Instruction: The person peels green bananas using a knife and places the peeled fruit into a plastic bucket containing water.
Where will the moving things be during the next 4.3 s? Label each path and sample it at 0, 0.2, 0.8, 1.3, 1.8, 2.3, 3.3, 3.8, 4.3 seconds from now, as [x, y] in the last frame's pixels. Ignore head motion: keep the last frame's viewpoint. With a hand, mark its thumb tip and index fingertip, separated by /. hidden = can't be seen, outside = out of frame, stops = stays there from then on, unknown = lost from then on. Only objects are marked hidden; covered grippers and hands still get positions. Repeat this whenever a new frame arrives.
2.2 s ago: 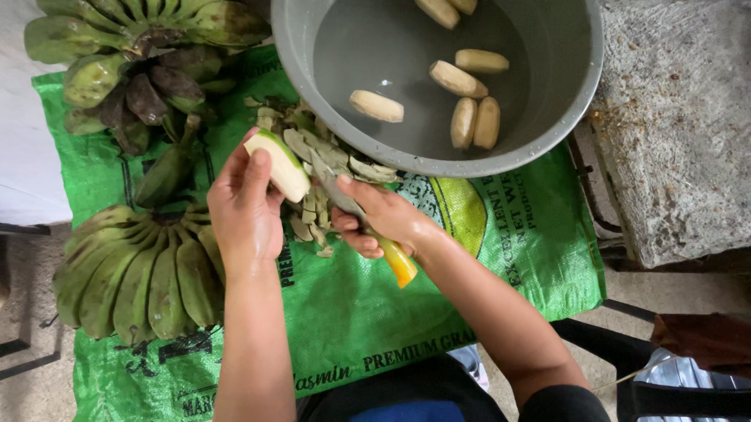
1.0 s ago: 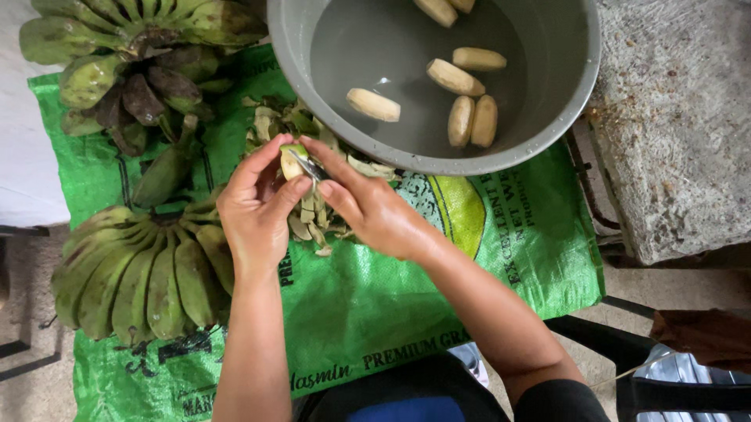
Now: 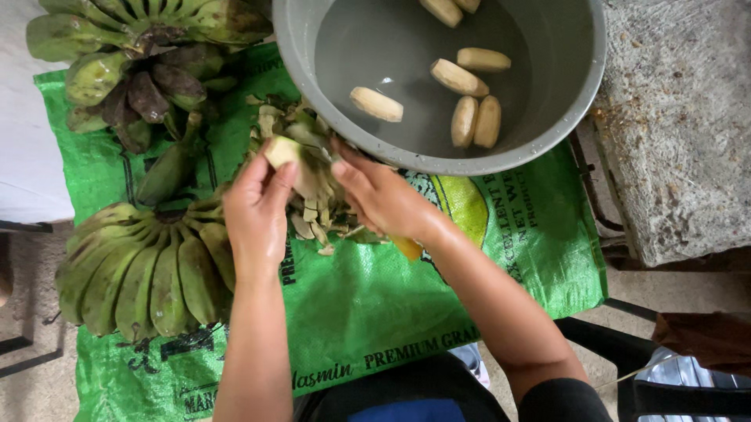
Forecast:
knife with yellow handle: [366, 202] [335, 200] [331, 190] [331, 182] [335, 181] [371, 199] [332, 190] [354, 189] [352, 193]
pale, mostly peeled banana: [286, 158] [278, 153] [278, 157] [281, 157] [289, 162] [290, 175] [294, 162] [303, 172] [282, 169]
left hand: [293, 164]/[278, 138] [284, 161]/[272, 140] [284, 168]/[267, 145] [291, 173]/[265, 150] [286, 172]/[269, 145] [273, 170]/[272, 141] [299, 176]/[289, 144] [304, 184]/[296, 151] [254, 155]/[277, 136]
right hand: [336, 170]/[330, 151] [316, 181]/[321, 135] [315, 190]/[312, 127] [315, 181]/[304, 123] [328, 179]/[315, 140] [347, 169]/[338, 176] [323, 200]/[319, 138] [348, 176]/[333, 132] [340, 202]/[345, 143]

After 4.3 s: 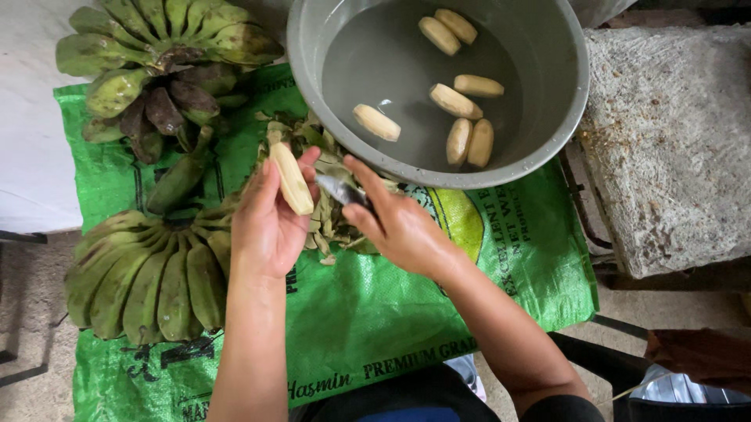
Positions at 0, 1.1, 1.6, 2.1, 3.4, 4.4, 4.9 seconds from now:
knife with yellow handle: [358, 202] [338, 228] [343, 220] [357, 219] [351, 213] [379, 221] [341, 250]
pale, mostly peeled banana: [291, 178] [296, 181] [311, 181] [299, 186] [317, 201] [299, 195] [295, 194]
left hand: [266, 164]/[287, 147] [273, 170]/[293, 156] [289, 176]/[316, 158] [278, 169]/[299, 148] [295, 183]/[315, 173] [275, 180]/[306, 175] [271, 178]/[303, 168]
right hand: [347, 210]/[352, 155] [331, 242]/[325, 190] [335, 241]/[340, 180] [350, 230]/[349, 174] [342, 227]/[345, 169] [363, 205]/[351, 176] [337, 267]/[326, 209]

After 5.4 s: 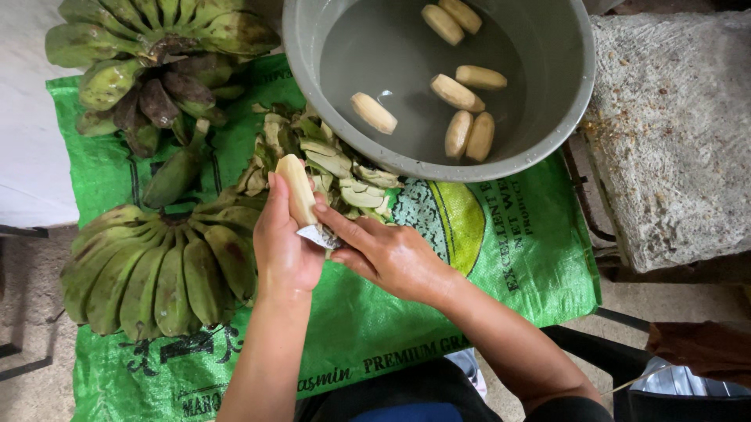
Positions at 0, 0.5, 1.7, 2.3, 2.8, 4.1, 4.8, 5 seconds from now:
knife with yellow handle: [338, 244] [338, 244] [344, 233] [382, 223] [385, 226] [364, 206] [345, 164] [344, 162]
pale, mostly peeled banana: [297, 191] [300, 189] [304, 189] [345, 112] [426, 41] stops
single green banana: [175, 175] [175, 175] [175, 175] [175, 175] [175, 175] [318, 185] [310, 157] [309, 146]
left hand: [269, 177]/[299, 169] [271, 174]/[302, 163] [280, 183]/[307, 170] [355, 129]/[330, 88] [401, 82]/[384, 37] [292, 182]/[298, 142] [324, 163]/[308, 122] [323, 159]/[304, 118]
right hand: [333, 260]/[321, 202] [334, 261]/[324, 200] [335, 250]/[330, 202] [366, 217]/[354, 193] [364, 223]/[363, 197] [361, 210]/[360, 163] [335, 186]/[342, 106] [335, 184]/[344, 101]

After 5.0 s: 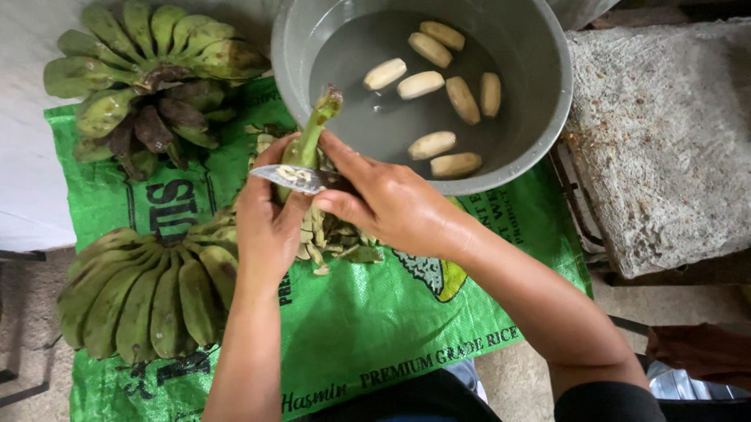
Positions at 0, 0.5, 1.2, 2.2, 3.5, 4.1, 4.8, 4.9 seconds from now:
knife with yellow handle: [329, 184] [328, 167] [313, 200] [312, 192] [297, 193] stops
single green banana: [296, 170] [293, 161] [286, 194] [270, 195] [267, 189] stops
left hand: [311, 181]/[291, 143] [316, 175]/[284, 129] [298, 205]/[285, 168] [247, 186]/[273, 167] [285, 200]/[245, 162] [289, 213]/[266, 184] [285, 208]/[270, 181] [284, 209]/[268, 179]
right hand: [320, 205]/[327, 127] [322, 180]/[324, 122] [307, 210]/[313, 162] [304, 205]/[293, 161] [290, 196]/[284, 187] [288, 200]/[284, 190] [291, 203]/[292, 171] [290, 201]/[290, 169]

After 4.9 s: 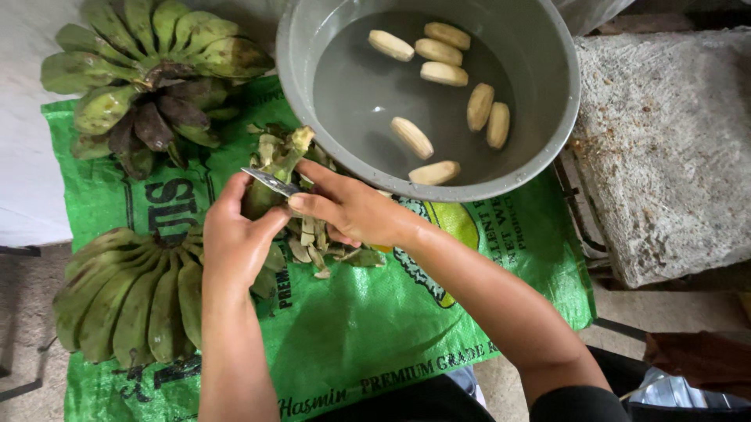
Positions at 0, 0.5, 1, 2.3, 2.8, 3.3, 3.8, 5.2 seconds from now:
knife with yellow handle: [302, 195] [314, 200] [326, 214] [300, 197] [299, 212] [295, 208] [295, 234] [313, 203]
single green banana: [266, 191] [271, 200] [252, 192] [271, 176] [273, 190] [277, 190] [277, 215] [276, 199]
left hand: [287, 209]/[271, 178] [293, 215]/[282, 189] [272, 200]/[223, 171] [287, 204]/[260, 151] [290, 223]/[268, 167] [290, 219]/[266, 169] [287, 251]/[285, 198] [290, 223]/[280, 180]
right hand: [295, 201]/[294, 168] [291, 188]/[292, 196] [304, 187]/[294, 202] [283, 217]/[291, 134] [284, 242]/[282, 151] [276, 229]/[281, 155] [290, 255]/[286, 188] [298, 194]/[292, 181]

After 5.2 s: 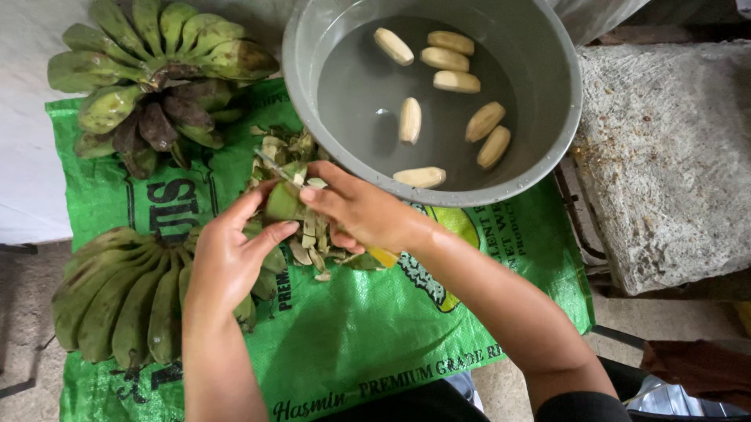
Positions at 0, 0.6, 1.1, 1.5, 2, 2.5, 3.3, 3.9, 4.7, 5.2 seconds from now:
knife with yellow handle: [319, 204] [327, 219] [333, 207] [331, 213] [321, 212] [323, 192] [507, 163] [348, 199] [329, 205] [339, 197]
single green banana: [283, 199] [260, 183] [287, 170] [276, 165] [277, 174] [271, 151] [282, 167] [292, 161] stops
left hand: [296, 223]/[287, 181] [273, 185]/[268, 168] [289, 177]/[289, 158] [275, 170]/[266, 158] [274, 175]/[280, 184] [274, 162]/[269, 154] [288, 175]/[271, 154] [292, 167]/[284, 147] [299, 181]/[291, 159] [307, 184]/[276, 150]
right hand: [306, 195]/[299, 182] [315, 197]/[300, 181] [329, 194]/[314, 174] [334, 202]/[315, 174] [317, 216]/[309, 172] [318, 201]/[310, 158] [509, 148]/[461, 139] [350, 209]/[340, 173] [331, 206]/[316, 163] [336, 195]/[317, 160]

